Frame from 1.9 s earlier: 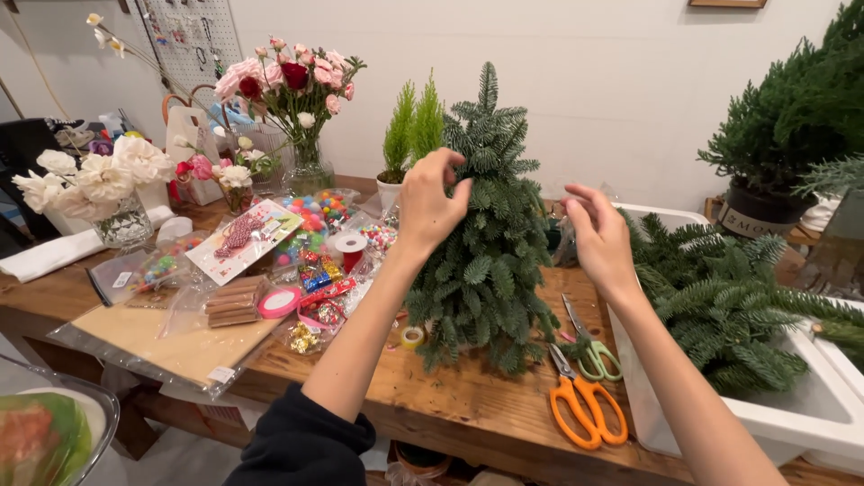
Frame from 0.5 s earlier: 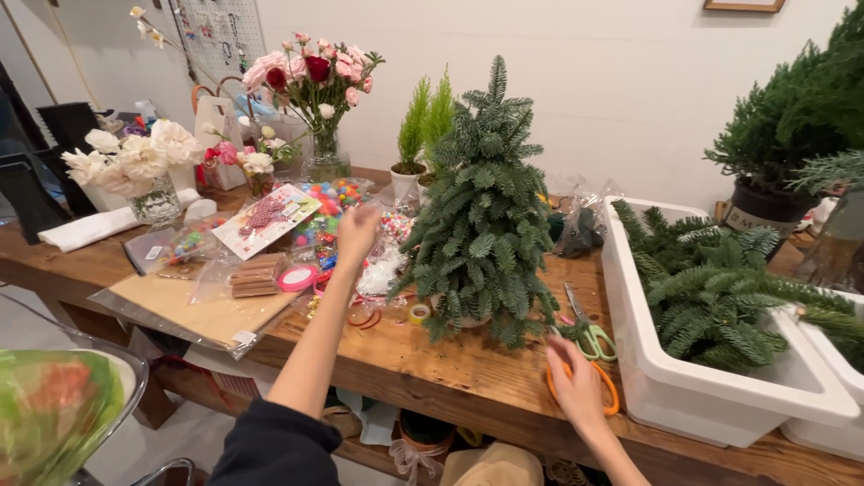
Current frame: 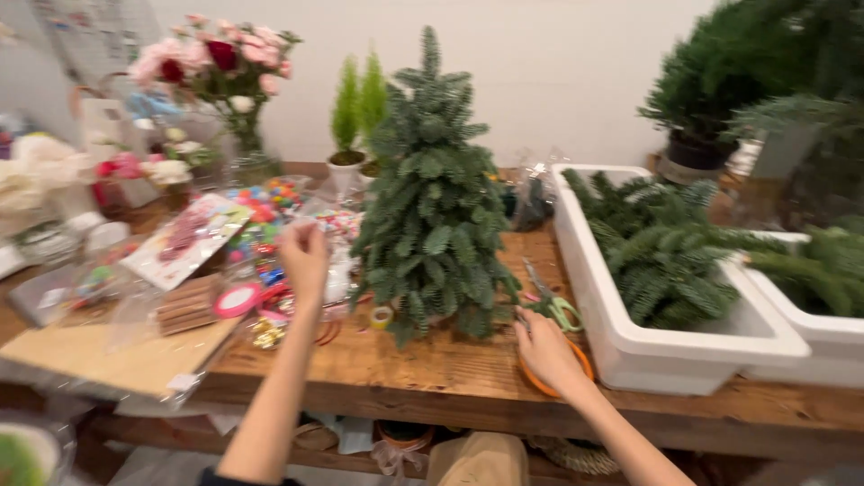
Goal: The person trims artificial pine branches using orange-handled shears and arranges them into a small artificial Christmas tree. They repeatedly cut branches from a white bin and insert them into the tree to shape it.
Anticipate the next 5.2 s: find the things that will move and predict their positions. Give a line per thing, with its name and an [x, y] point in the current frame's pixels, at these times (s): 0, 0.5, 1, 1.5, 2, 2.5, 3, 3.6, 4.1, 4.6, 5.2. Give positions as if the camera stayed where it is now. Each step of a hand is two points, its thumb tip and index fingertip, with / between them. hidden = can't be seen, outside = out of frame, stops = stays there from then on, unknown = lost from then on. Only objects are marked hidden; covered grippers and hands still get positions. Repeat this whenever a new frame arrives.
orange-handled shears: [551, 359] [540, 352] [561, 364] [790, 294] [800, 239] [758, 245] [759, 253] [756, 246] [739, 250] [757, 263] [743, 283]
small pine sprig: hidden hidden hidden hidden hidden hidden hidden [677, 231] [667, 223] [647, 225] [654, 238]
left hand: [317, 229]/[317, 226] [617, 241]/[620, 230] [638, 236]/[641, 224] [625, 250]/[624, 230] [652, 250]/[673, 229] [675, 240]/[675, 235] [660, 260]/[664, 242] [670, 236]/[663, 232] [667, 224]/[659, 220] [636, 221]/[650, 208] [650, 240]/[638, 217]
right hand: [514, 326]/[513, 311] [521, 364]/[549, 346] [545, 369]/[550, 353] [749, 287]/[727, 291] [787, 253]/[792, 223] [751, 265]/[751, 231] [760, 277]/[751, 238] [752, 273]/[747, 235] [732, 277]/[734, 238] [732, 285]/[748, 255] [708, 314]/[732, 266]

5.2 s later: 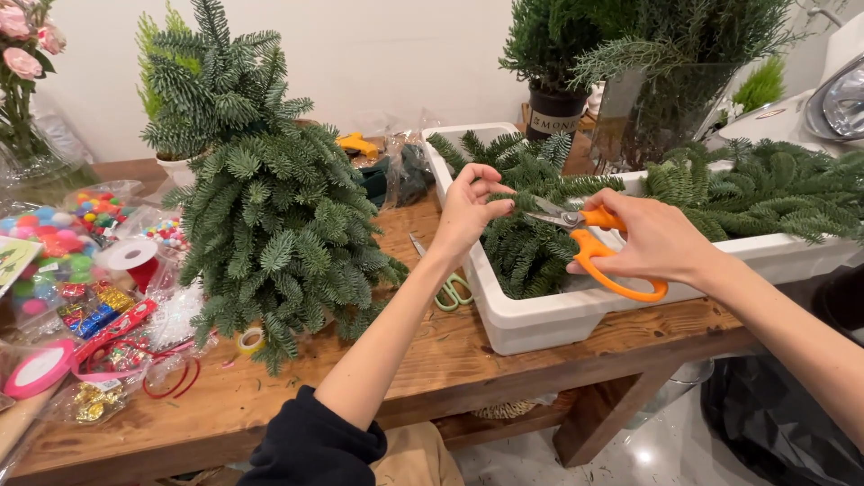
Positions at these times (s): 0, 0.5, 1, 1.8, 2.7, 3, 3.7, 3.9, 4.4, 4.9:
orange-handled shears: [594, 239] [599, 241] [595, 242] [606, 235] [611, 239] [609, 240] [610, 242] [611, 240] [623, 230] [624, 231]
left hand: [512, 203]/[498, 180] [520, 206]/[504, 187] [517, 220]/[505, 198] [518, 205]/[508, 184] [528, 205]/[512, 186] [530, 204]/[512, 183] [530, 208]/[510, 190] [530, 210]/[511, 190] [531, 199]/[512, 177] [534, 201]/[518, 180]
right hand: [571, 270]/[588, 216] [579, 269]/[595, 235] [591, 263]/[588, 235] [580, 268]/[606, 226] [581, 264]/[603, 234] [584, 270]/[599, 230] [586, 265]/[604, 234] [585, 267]/[603, 239] [592, 244]/[606, 243] [592, 246]/[603, 246]

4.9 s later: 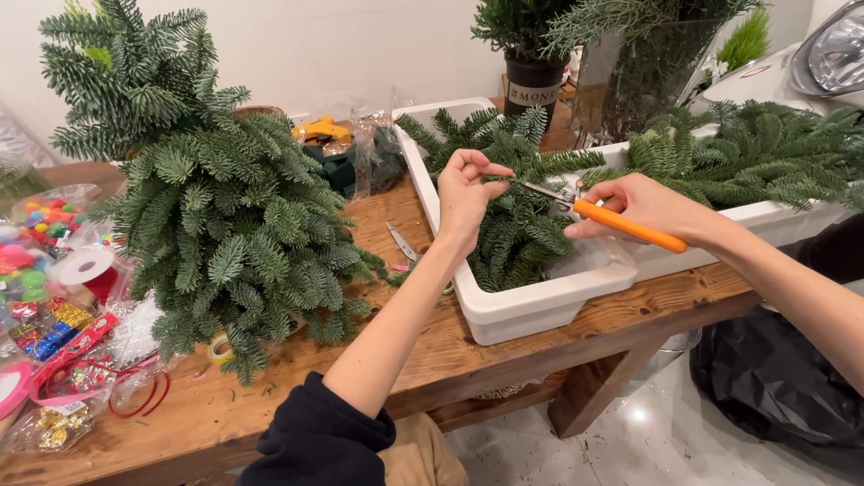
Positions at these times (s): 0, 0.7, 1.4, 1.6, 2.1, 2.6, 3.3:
orange-handled shears: [599, 215] [578, 218] [389, 352] [386, 347] [353, 354] stops
small pine sprig: [498, 178] [449, 162] [51, 144] [84, 134] [106, 131] [78, 128] [93, 131]
left hand: [505, 185]/[486, 164] [456, 168]/[454, 158] [86, 144]/[57, 132] [100, 140]/[86, 128] [124, 142]/[95, 118] [99, 139]/[52, 115] [109, 151]/[67, 117]
right hand: [566, 233]/[579, 231] [549, 239]/[570, 208] [389, 361]/[406, 345] [380, 354]/[403, 334] [252, 240]/[275, 214] [58, 110]/[174, 31] [120, 123]/[159, 42]

